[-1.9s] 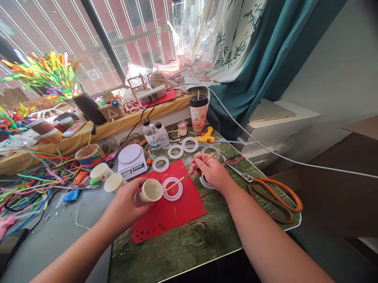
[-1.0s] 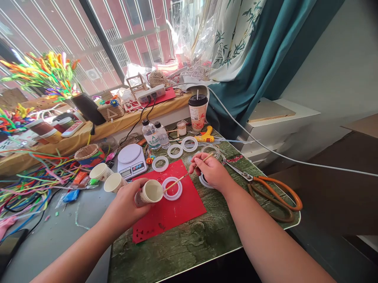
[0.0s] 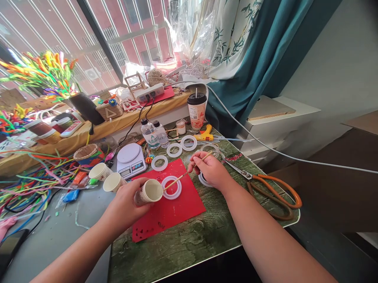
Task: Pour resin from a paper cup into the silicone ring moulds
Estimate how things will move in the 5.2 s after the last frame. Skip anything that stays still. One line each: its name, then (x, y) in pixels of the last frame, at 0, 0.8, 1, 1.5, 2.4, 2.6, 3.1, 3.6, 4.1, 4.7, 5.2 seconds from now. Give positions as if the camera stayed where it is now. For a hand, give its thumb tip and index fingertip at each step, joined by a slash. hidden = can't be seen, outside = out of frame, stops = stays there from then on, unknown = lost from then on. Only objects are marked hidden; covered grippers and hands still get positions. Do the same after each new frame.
white paper cup with resin: (151, 191) (151, 193) (153, 193) (155, 194) (160, 193) (160, 192) (162, 190) (164, 187) stops
left hand: (148, 200)/(151, 183) (148, 202)/(151, 185) (149, 203)/(152, 186) (150, 203)/(155, 186) (156, 200)/(160, 184) (156, 199)/(160, 184) (158, 198)/(162, 181) (160, 196)/(164, 179) (161, 193)/(165, 178) stops

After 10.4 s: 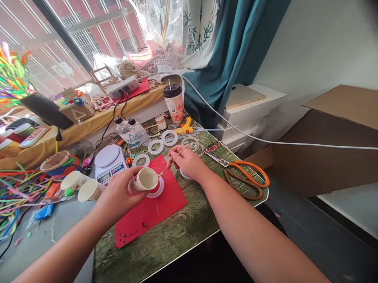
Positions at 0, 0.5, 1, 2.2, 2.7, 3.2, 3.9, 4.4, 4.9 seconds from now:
white paper cup with resin: (146, 180) (145, 179) (144, 178) (143, 177) (144, 178) (141, 178) (112, 183) (116, 179) (103, 203)
thin wooden stick: (173, 160) (171, 161) (172, 161) (171, 161) (171, 161) (170, 164) (166, 172) (173, 168) (167, 166)
left hand: (144, 187)/(144, 172) (143, 187)/(142, 171) (143, 186)/(142, 171) (144, 185)/(140, 170) (145, 185)/(140, 171) (145, 186)/(137, 170) (123, 187)/(113, 175) (124, 183)/(114, 171) (118, 204)/(99, 189)
right hand: (166, 153)/(170, 156) (165, 153)/(169, 156) (166, 154)/(169, 156) (165, 152)/(169, 155) (166, 153)/(169, 155) (165, 153)/(169, 156) (164, 158)/(167, 163) (175, 151)/(177, 155) (172, 151)/(170, 156)

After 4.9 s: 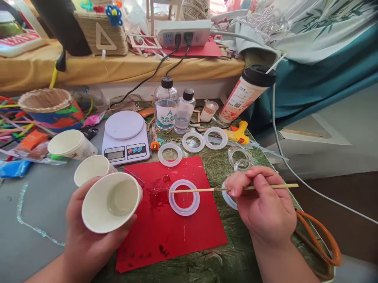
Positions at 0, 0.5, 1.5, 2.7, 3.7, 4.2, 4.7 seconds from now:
white paper cup with resin: (112, 202) (119, 205) (123, 205) (122, 207) (165, 171) (169, 169) (169, 168)
thin wooden stick: (234, 189) (233, 191) (236, 190) (246, 195) (281, 197) (295, 224) (268, 229)
left hand: (133, 207)/(110, 177) (137, 213)/(114, 178) (138, 213)/(119, 177) (131, 213)/(118, 178) (165, 181)/(158, 157) (167, 176)/(166, 156) (167, 177)/(166, 156)
right hand: (254, 171)/(248, 176) (251, 170)/(245, 176) (254, 169)/(249, 175) (266, 171)/(261, 177) (297, 176)/(294, 182) (327, 218)/(301, 220) (299, 238)/(280, 228)

